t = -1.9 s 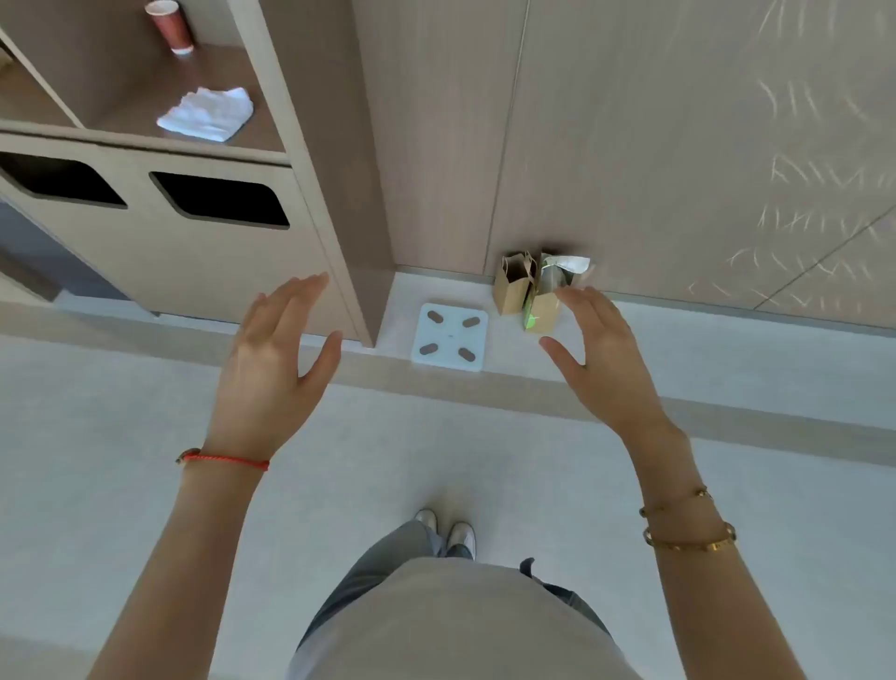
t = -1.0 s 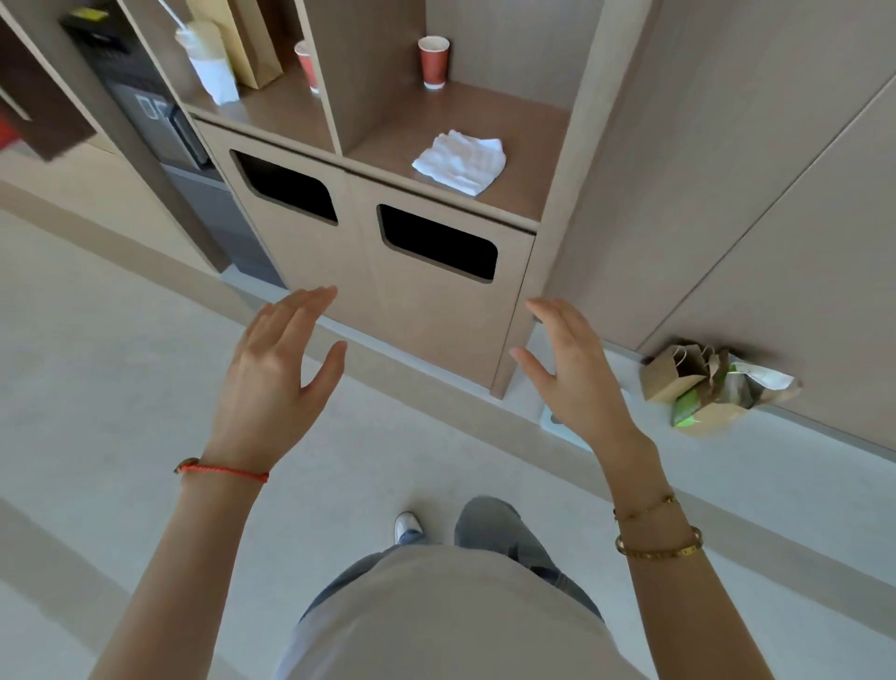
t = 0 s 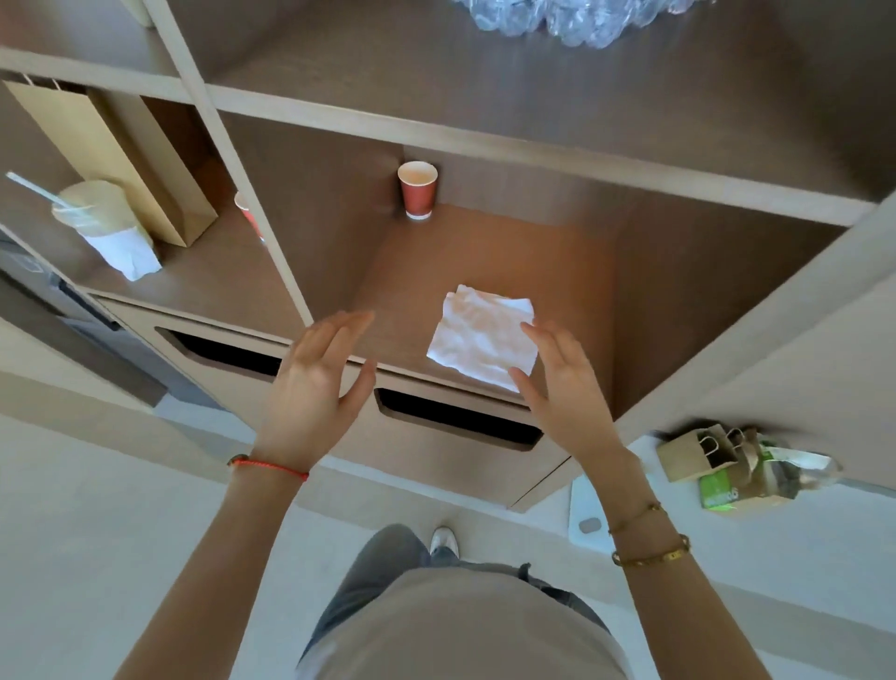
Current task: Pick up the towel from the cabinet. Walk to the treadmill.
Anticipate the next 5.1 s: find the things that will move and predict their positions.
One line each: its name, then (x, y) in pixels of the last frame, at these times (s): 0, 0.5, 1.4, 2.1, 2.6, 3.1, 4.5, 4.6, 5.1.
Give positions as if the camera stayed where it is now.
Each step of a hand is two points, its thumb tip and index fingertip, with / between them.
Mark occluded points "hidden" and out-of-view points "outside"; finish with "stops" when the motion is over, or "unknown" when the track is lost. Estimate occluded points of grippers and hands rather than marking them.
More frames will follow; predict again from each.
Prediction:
white towel: (482, 336) (482, 336) (496, 364) (670, 673) outside hidden hidden hidden hidden
left hand: (366, 357)/(365, 318) (398, 329)/(401, 308) (403, 328)/(413, 316) (565, 516)/(588, 502) outside unknown
right hand: (514, 367)/(527, 327) (480, 338)/(514, 307) (511, 368)/(531, 353) outside outside unknown

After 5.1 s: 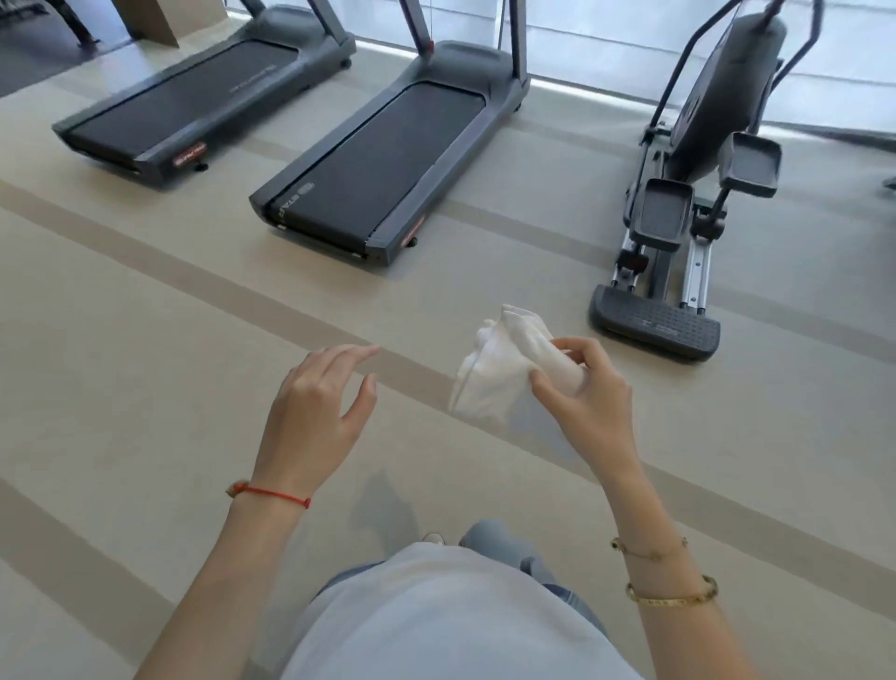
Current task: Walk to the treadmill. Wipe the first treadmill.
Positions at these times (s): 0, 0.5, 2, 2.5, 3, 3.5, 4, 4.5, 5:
white towel: (511, 376) (536, 201) (554, 2) outside outside outside outside outside outside
left hand: (365, 378)/(370, 352) (441, 184)/(443, 178) outside outside outside outside outside outside outside
right hand: (532, 376)/(548, 351) (549, 199)/(562, 182) outside outside outside outside outside outside outside

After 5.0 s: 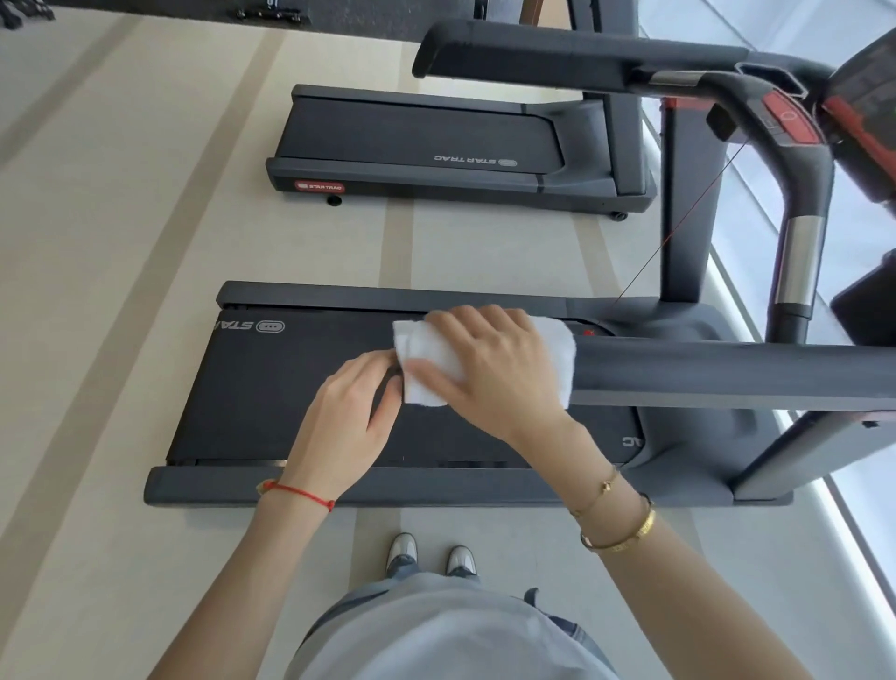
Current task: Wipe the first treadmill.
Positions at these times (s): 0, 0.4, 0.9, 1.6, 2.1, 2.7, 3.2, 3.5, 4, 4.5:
white towel: (480, 360) (533, 351) (555, 356) (667, 364) (696, 362) (670, 356) (614, 355) (561, 359) (554, 360) (579, 362)
left hand: (391, 380)/(403, 370) (385, 378)/(395, 346) (446, 354)/(454, 327) (503, 339)/(509, 335) (504, 332)/(512, 333) (508, 334)/(512, 333) (470, 353)/(467, 318) (455, 359)/(459, 320) (451, 360)/(459, 322) (484, 354)/(492, 330)
right hand: (418, 350)/(443, 325) (485, 319)/(505, 328) (514, 331)/(523, 325) (629, 357)/(640, 329) (668, 339)/(665, 335) (631, 332)/(651, 351) (572, 331)/(591, 344) (526, 350)/(541, 325) (525, 355)/(538, 325) (548, 360)/(562, 320)

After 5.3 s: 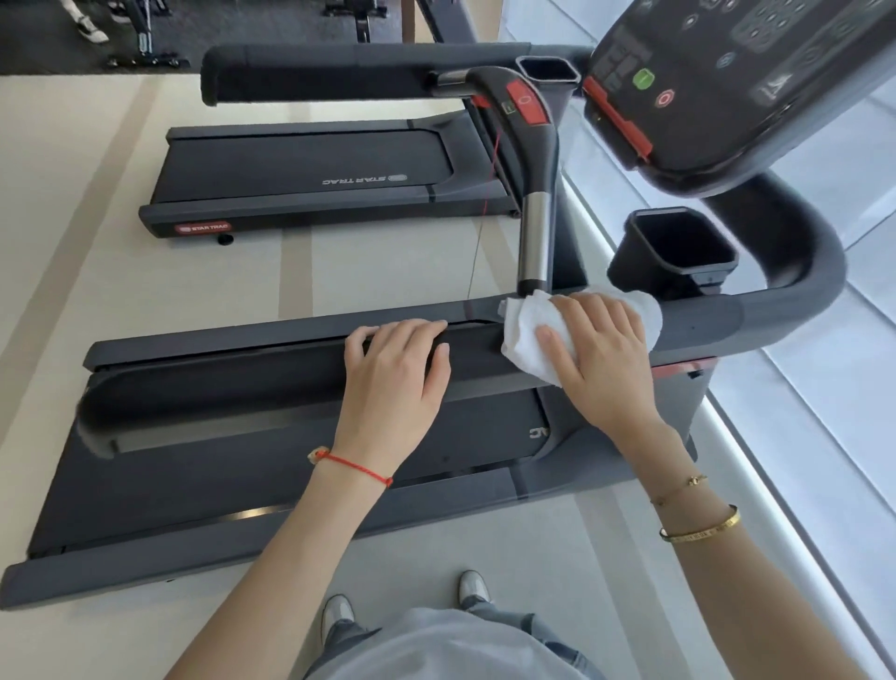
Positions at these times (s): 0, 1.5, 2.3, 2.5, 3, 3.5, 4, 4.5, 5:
white towel: (574, 334) (670, 321) (403, 349) (326, 359) (280, 368) (264, 365) (252, 368) (241, 373) (259, 374)
left hand: (437, 343)/(438, 330) (513, 334)/(505, 319) (302, 352)/(309, 337) (201, 370)/(217, 351) (123, 384)/(140, 352) (92, 391)/(118, 357) stops
right hand: (547, 322)/(554, 305) (646, 302)/(642, 296) (366, 319)/(399, 343) (283, 336)/(316, 345) (226, 360)/(255, 331) (220, 337)/(257, 357) (215, 341)/(241, 353) (180, 353)/(230, 350) (183, 361)/(245, 334)

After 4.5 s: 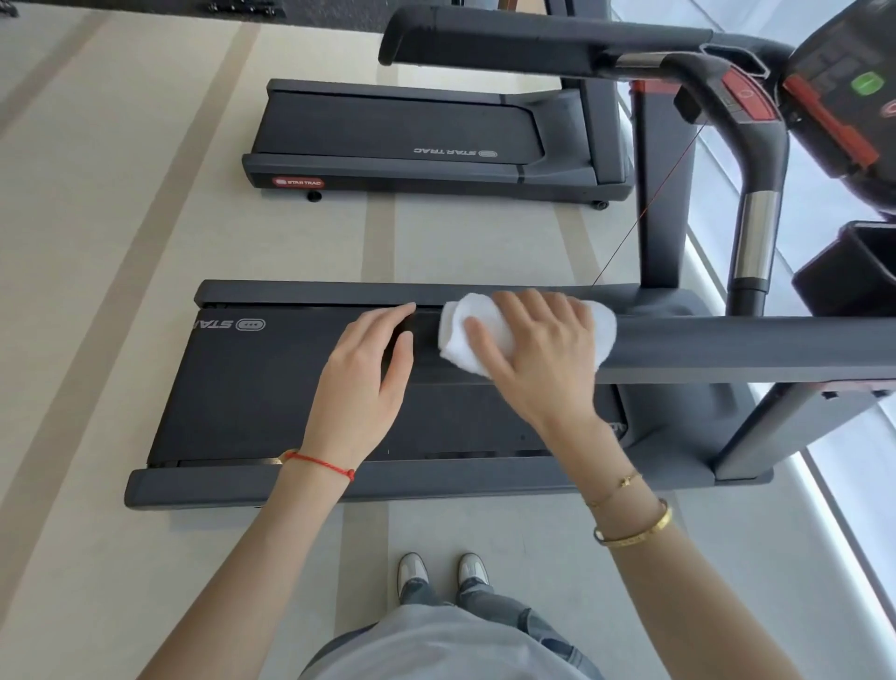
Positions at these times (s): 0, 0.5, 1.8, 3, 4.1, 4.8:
white towel: (522, 335) (538, 338) (603, 343) outside outside (828, 345)
left hand: (402, 333)/(410, 308) (404, 333)/(410, 308) (483, 326)/(484, 311) (817, 327)/(785, 323) (823, 332)/(795, 320) (720, 320)/(709, 321)
right hand: (482, 310)/(502, 312) (485, 318)/(514, 300) (583, 307)/(582, 306) outside/(888, 307) outside/(885, 322) (809, 327)/(785, 312)

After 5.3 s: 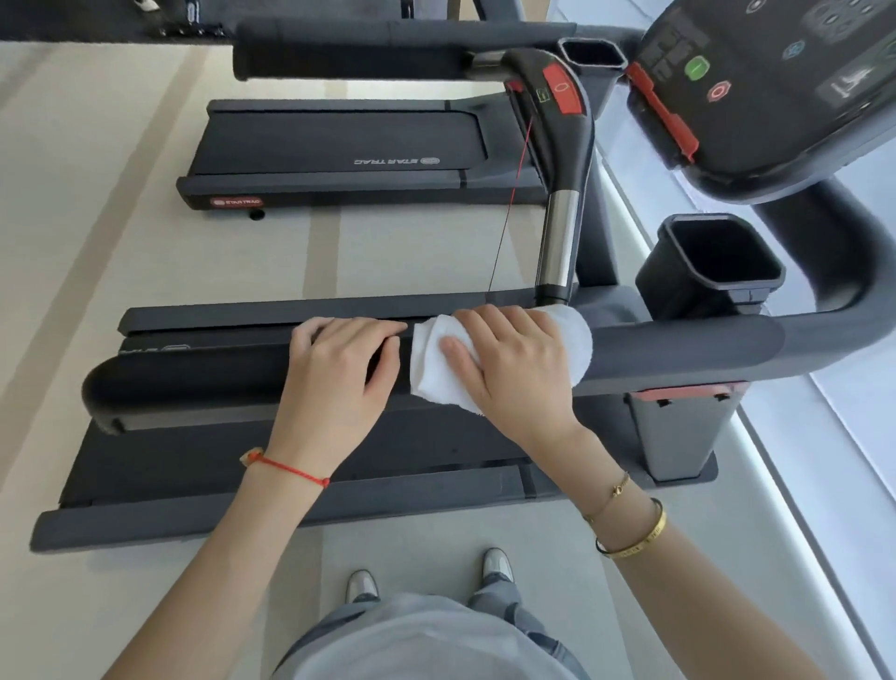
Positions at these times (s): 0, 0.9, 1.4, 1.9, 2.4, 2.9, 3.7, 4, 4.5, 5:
white towel: (496, 356) (459, 360) (657, 348) (835, 256) (754, 249) (697, 249) (735, 257) (723, 256) (722, 254) (694, 255)
left hand: (384, 339)/(397, 333) (348, 347)/(367, 342) (551, 332)/(551, 326) (683, 273)/(666, 262) (694, 246)/(662, 214) (687, 251)/(660, 219) (698, 246)/(664, 219) (695, 248)/(661, 221) (690, 248)/(661, 216) (689, 250)/(662, 225)
right hand: (459, 324)/(471, 325) (426, 343)/(443, 320) (646, 330)/(632, 314) (895, 219)/(867, 251) (755, 225)/(741, 227) (697, 238)/(669, 213) (742, 246)/(725, 209) (728, 242)/(721, 221) (727, 238)/(712, 210) (688, 233)/(654, 225)

